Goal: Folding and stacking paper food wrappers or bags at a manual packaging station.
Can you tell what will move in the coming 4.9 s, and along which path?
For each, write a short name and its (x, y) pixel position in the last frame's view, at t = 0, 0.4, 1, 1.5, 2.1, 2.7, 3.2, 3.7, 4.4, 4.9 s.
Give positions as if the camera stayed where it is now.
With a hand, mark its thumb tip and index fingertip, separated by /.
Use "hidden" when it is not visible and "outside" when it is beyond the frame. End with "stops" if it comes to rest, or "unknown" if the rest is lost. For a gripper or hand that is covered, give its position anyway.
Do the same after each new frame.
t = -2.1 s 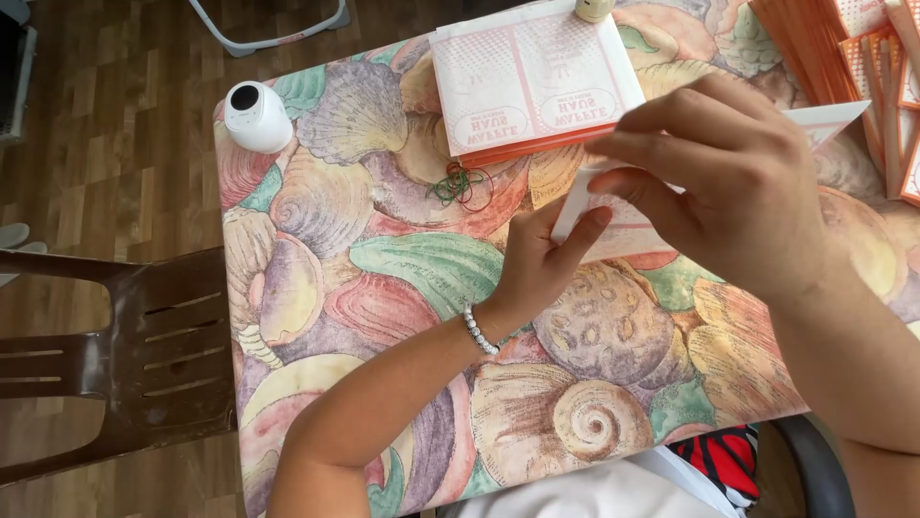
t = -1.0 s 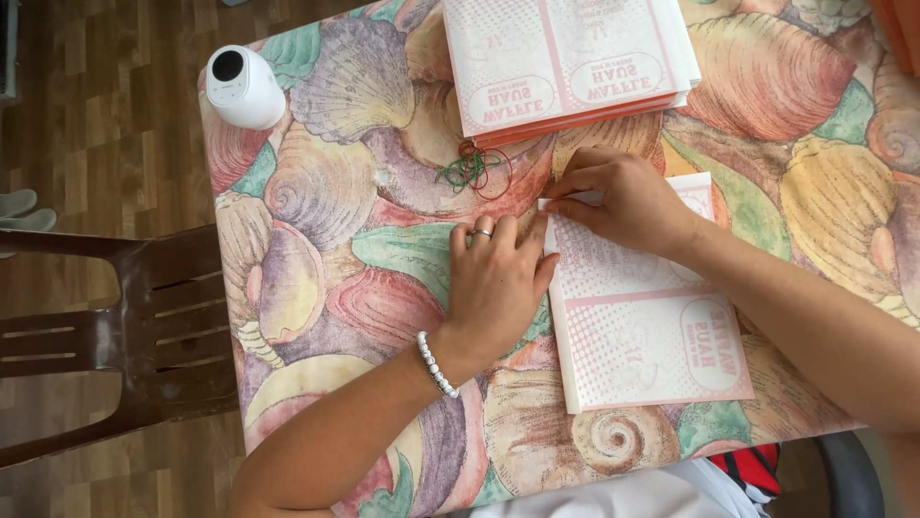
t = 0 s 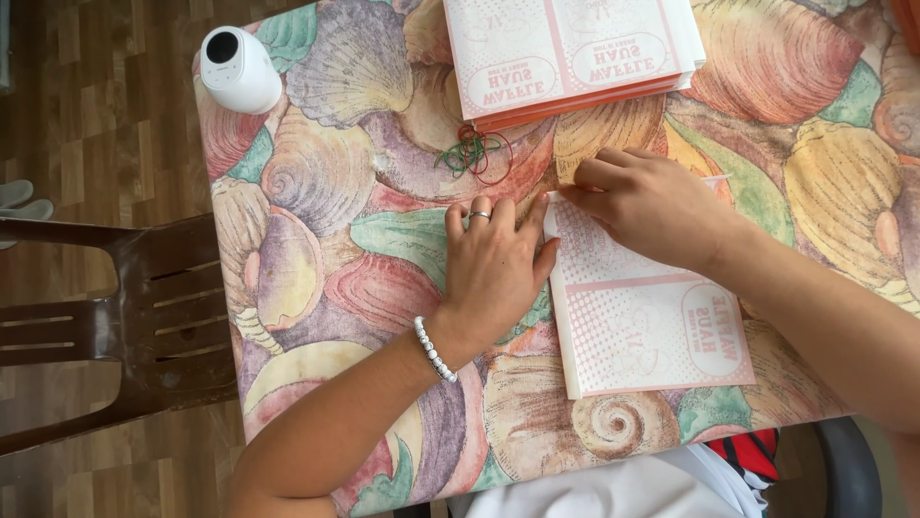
left hand: (557, 245)/(543, 195) (556, 244)/(541, 200) (556, 243)/(540, 197) (554, 245)/(543, 194) (551, 243)/(576, 189) (556, 241)/(582, 189) (561, 236)/(588, 186) (579, 233)/(614, 190) (570, 228)/(604, 192) (569, 209)/(564, 198)
right hand: (579, 203)/(582, 202) (583, 208)/(600, 214) (578, 211)/(581, 207) (584, 203)/(597, 209) (726, 188)/(670, 178) (705, 200)/(676, 186) (712, 199)/(650, 187) (705, 197)/(636, 186) (713, 175)/(687, 172) (689, 189)/(698, 205)

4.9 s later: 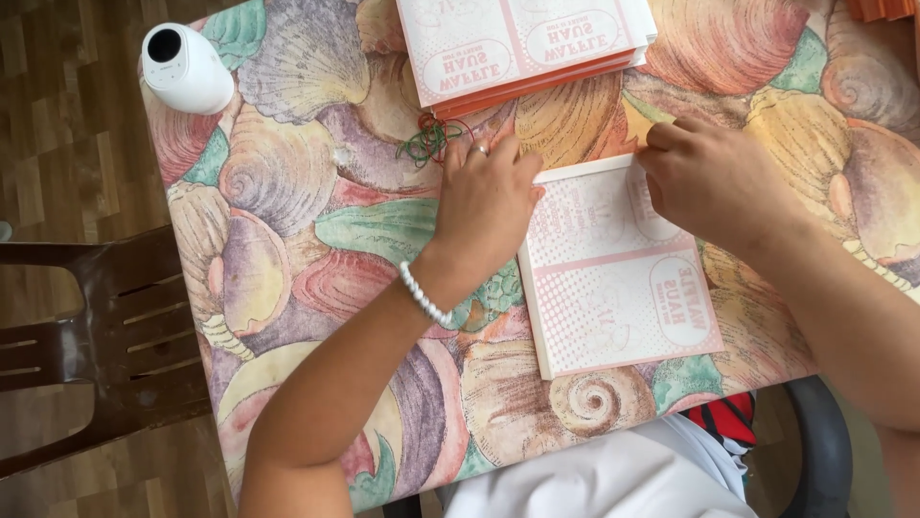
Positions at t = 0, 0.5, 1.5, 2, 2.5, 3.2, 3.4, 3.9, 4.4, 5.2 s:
orange and white Waffle Haus wrapper: (615, 262) (626, 172) (638, 167) (589, 205) (632, 183) (617, 195) (618, 198) (621, 199) (588, 201) (570, 222)
left hand: (535, 189)/(529, 179) (531, 118)/(514, 125) (525, 138)/(523, 145) (575, 164)/(591, 143) (590, 198)/(579, 147) (559, 180)/(571, 141) (564, 184)/(570, 144) (559, 181)/(573, 152) (531, 162)/(546, 136) (527, 160)/(541, 152)
right hand: (652, 162)/(662, 178) (676, 173)/(662, 117) (702, 132)/(695, 119) (625, 208)/(624, 40) (660, 151)/(704, 100) (644, 170)/(696, 129) (645, 169)/(701, 131) (643, 173)/(703, 133) (640, 199)/(679, 166) (637, 280)/(662, 216)

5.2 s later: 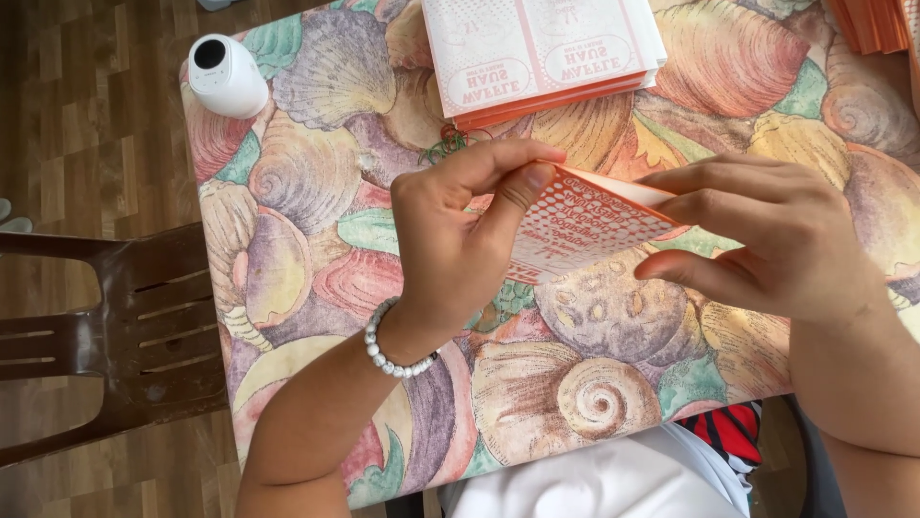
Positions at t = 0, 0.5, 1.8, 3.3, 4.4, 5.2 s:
orange and white Waffle Haus wrapper: (582, 223) (603, 202) (565, 189) (599, 196) (572, 213) (572, 204)
left hand: (546, 164)/(558, 157) (541, 179)/(554, 163) (537, 156)/(551, 151) (537, 168)/(551, 159) (544, 191)/(565, 172) (496, 149)/(516, 139)
right hand: (642, 280)/(666, 223) (689, 192)/(705, 164) (623, 258)/(625, 203) (710, 173)/(718, 177) (643, 213)/(645, 193) (662, 234)/(677, 142)

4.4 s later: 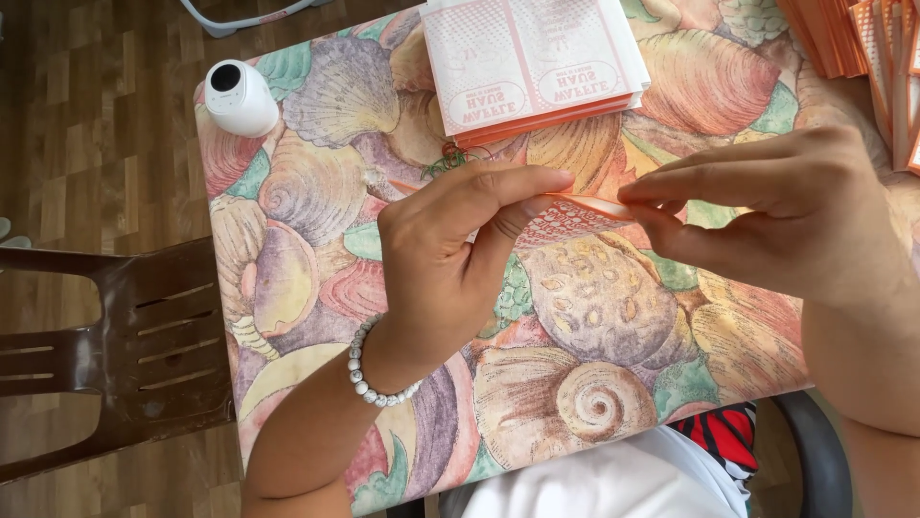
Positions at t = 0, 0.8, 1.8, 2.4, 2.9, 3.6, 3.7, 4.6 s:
orange and white Waffle Haus wrapper: (568, 216) (568, 206) (637, 241) (592, 207) (654, 222) stops
left hand: (543, 195)/(560, 177) (499, 158)/(517, 150) (567, 183)/(570, 183) (540, 188)/(538, 178) (574, 216)/(585, 198) (587, 247)/(603, 193) (587, 248)/(604, 192) (589, 256)/(607, 193)
right hand: (631, 217)/(632, 198) (650, 237)/(660, 154) (692, 151)/(713, 135) (538, 236)/(559, 214) (608, 269)/(607, 265) (675, 269)/(650, 265) (672, 273)/(649, 263) (712, 292)/(681, 270)

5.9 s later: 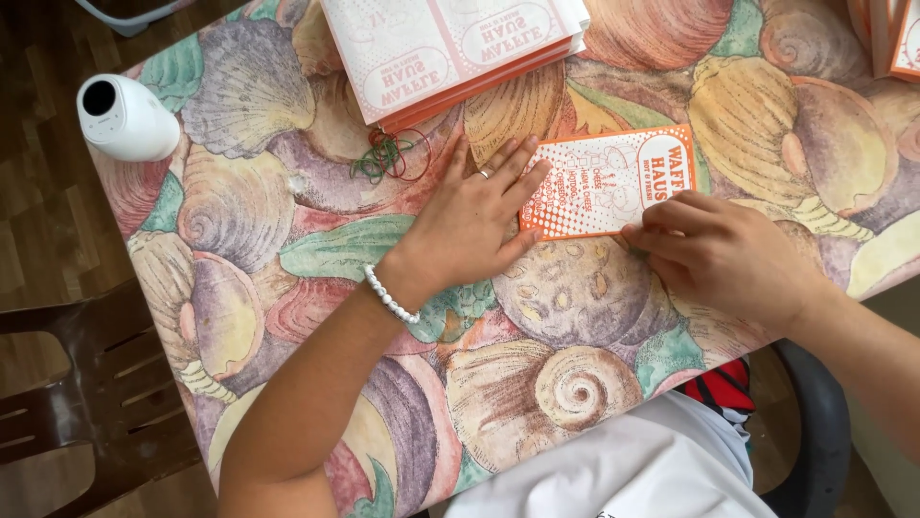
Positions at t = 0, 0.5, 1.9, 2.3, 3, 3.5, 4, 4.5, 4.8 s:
orange and white Waffle Haus wrapper: (607, 183) (607, 185) outside stops
orange and white Waffle Haus wrapper: (448, 37) (448, 37) (448, 37) (448, 37) outside (415, 6) outside stops
left hand: (545, 236)/(550, 163) (537, 236)/(543, 167) (400, 100)/(398, 80) (381, 70)/(374, 66) (375, 70)/(365, 75) (385, 76)/(321, 49) (399, 86)/(397, 77) (388, 68)/(389, 68) (392, 70)/(393, 66)
right hand: (644, 250)/(628, 243) (648, 157)/(627, 148) outside (415, 70)/(427, 66) (422, 34)/outside (415, 42)/(419, 46) (417, 64)/(415, 60) stops

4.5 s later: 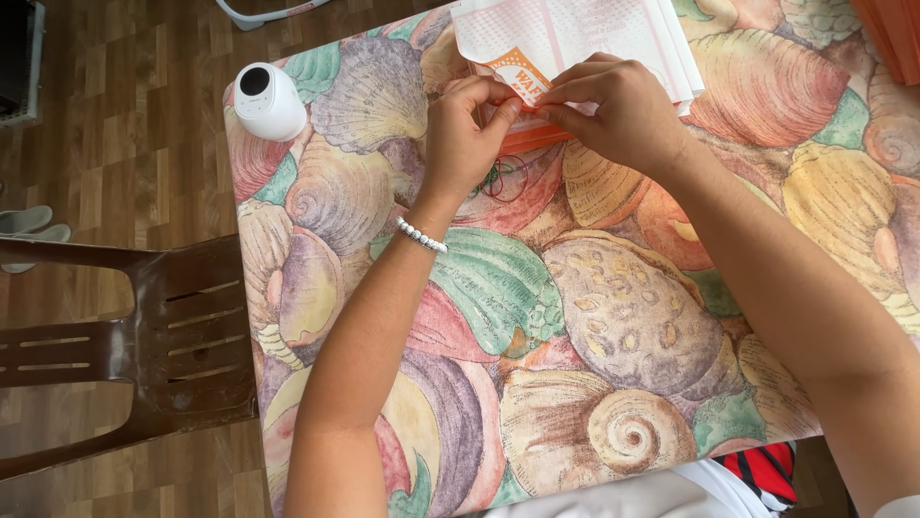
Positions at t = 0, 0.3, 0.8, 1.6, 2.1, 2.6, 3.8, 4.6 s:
orange and white Waffle Haus wrapper: (566, 46) (566, 45) (567, 47) (556, 55) (543, 88) (530, 92) (670, 129) (672, 129)
left hand: (517, 101)/(517, 102) (519, 104)/(521, 101) (516, 91)/(509, 78) (523, 131)/(527, 118) (451, 69)/(452, 75) (443, 86)/(435, 103) (545, 132)/(543, 125) (542, 142)/(539, 159)
right hand: (541, 108)/(538, 104) (540, 103)/(541, 102) (556, 100)/(538, 78) (539, 114)/(525, 81) outside (683, 23)/outside (740, 138)/(785, 66) (722, 138)/(746, 114)

